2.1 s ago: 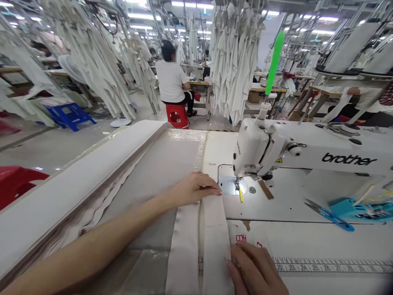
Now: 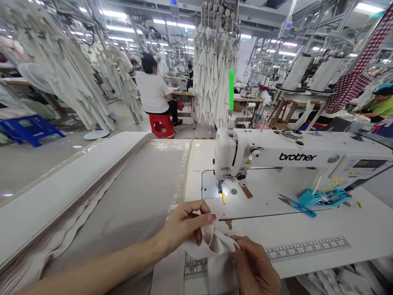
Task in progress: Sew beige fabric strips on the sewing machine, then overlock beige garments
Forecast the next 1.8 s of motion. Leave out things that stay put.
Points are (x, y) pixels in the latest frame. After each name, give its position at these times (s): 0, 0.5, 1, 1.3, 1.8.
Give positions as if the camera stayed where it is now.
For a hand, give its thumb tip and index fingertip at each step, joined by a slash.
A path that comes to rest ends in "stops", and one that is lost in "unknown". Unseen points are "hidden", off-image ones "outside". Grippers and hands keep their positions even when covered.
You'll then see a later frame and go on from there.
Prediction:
beige fabric strip: (206, 242) (204, 235) (205, 243) (205, 254) (205, 258)
left hand: (220, 214)/(207, 224) (211, 204)/(204, 214) (215, 215)/(205, 223) (219, 242)/(205, 229) (225, 252)/(223, 249)
right hand: (236, 248)/(236, 245) (233, 243)/(233, 242) (255, 247)/(247, 236) (232, 247)/(236, 240) (234, 247)/(233, 249)

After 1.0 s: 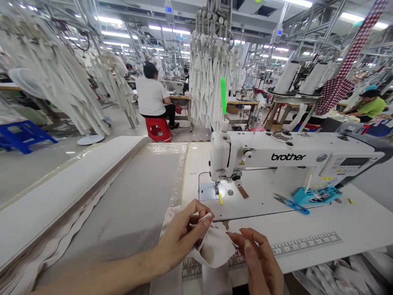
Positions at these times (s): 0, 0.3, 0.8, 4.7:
beige fabric strip: (203, 243) (203, 255) (203, 259) (155, 216)
left hand: (211, 214)/(202, 222) (215, 240)/(201, 229) (221, 250)/(219, 248) unknown
right hand: (249, 243)/(242, 234) (228, 245)/(231, 238) (229, 244)/(229, 246) (252, 230)/(246, 226)

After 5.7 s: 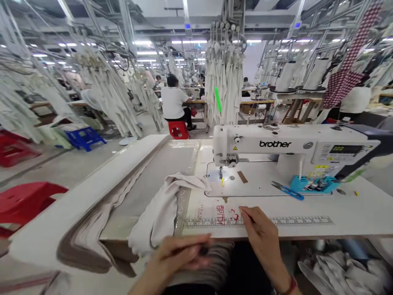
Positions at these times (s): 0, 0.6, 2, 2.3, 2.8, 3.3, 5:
empty dark bobbin: hidden (242, 244) (287, 201) (288, 120) hidden hidden (259, 122)
right hand: (244, 213)/(238, 210) (249, 245)/(241, 230) (293, 198)/(288, 192) (291, 127)/(283, 125) (266, 129)/(266, 126) (271, 118)/(270, 127) (264, 112)/(278, 122)

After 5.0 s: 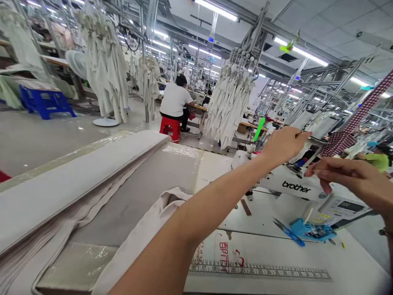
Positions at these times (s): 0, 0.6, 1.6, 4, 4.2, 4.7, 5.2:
blue thread snips: (290, 234) (290, 234) (290, 234) (290, 234) (290, 234) (285, 233) (317, 197)
left hand: (308, 132)/(298, 147) (307, 132)/(297, 146) (302, 132)/(303, 130) (294, 131)/(306, 130) (294, 131)/(307, 129) (303, 124)/(317, 125) (325, 138)/(334, 142)
right hand: (311, 165)/(317, 177) (302, 157)/(295, 161) (299, 162)/(302, 166) (301, 161)/(298, 166) (305, 166)/(302, 169) (292, 242)/(281, 232) (317, 199)/(315, 193)

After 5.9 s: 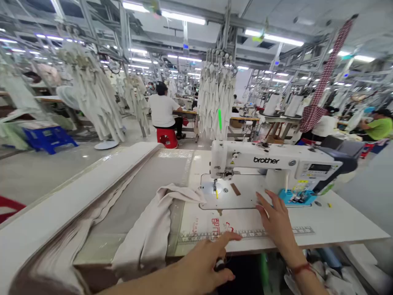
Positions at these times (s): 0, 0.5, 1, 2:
metal bobbin case: (219, 264) (203, 279) (203, 266) (211, 265)
bobbin wound with thread: hidden (206, 278) (203, 267) hidden
left hand: (230, 277)/(238, 240) outside/(221, 245) (198, 250)/(211, 245) (207, 264)/(211, 257)
right hand: (258, 207)/(253, 201) (209, 273)/(211, 274) (213, 279)/(204, 262) (224, 274)/(219, 267)

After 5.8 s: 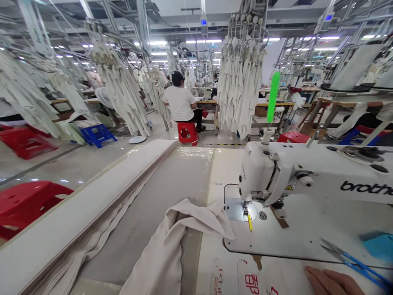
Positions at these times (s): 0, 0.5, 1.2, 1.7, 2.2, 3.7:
beige fabric strip: (172, 238) (172, 238) (172, 232) (182, 224) (181, 226) (178, 227)

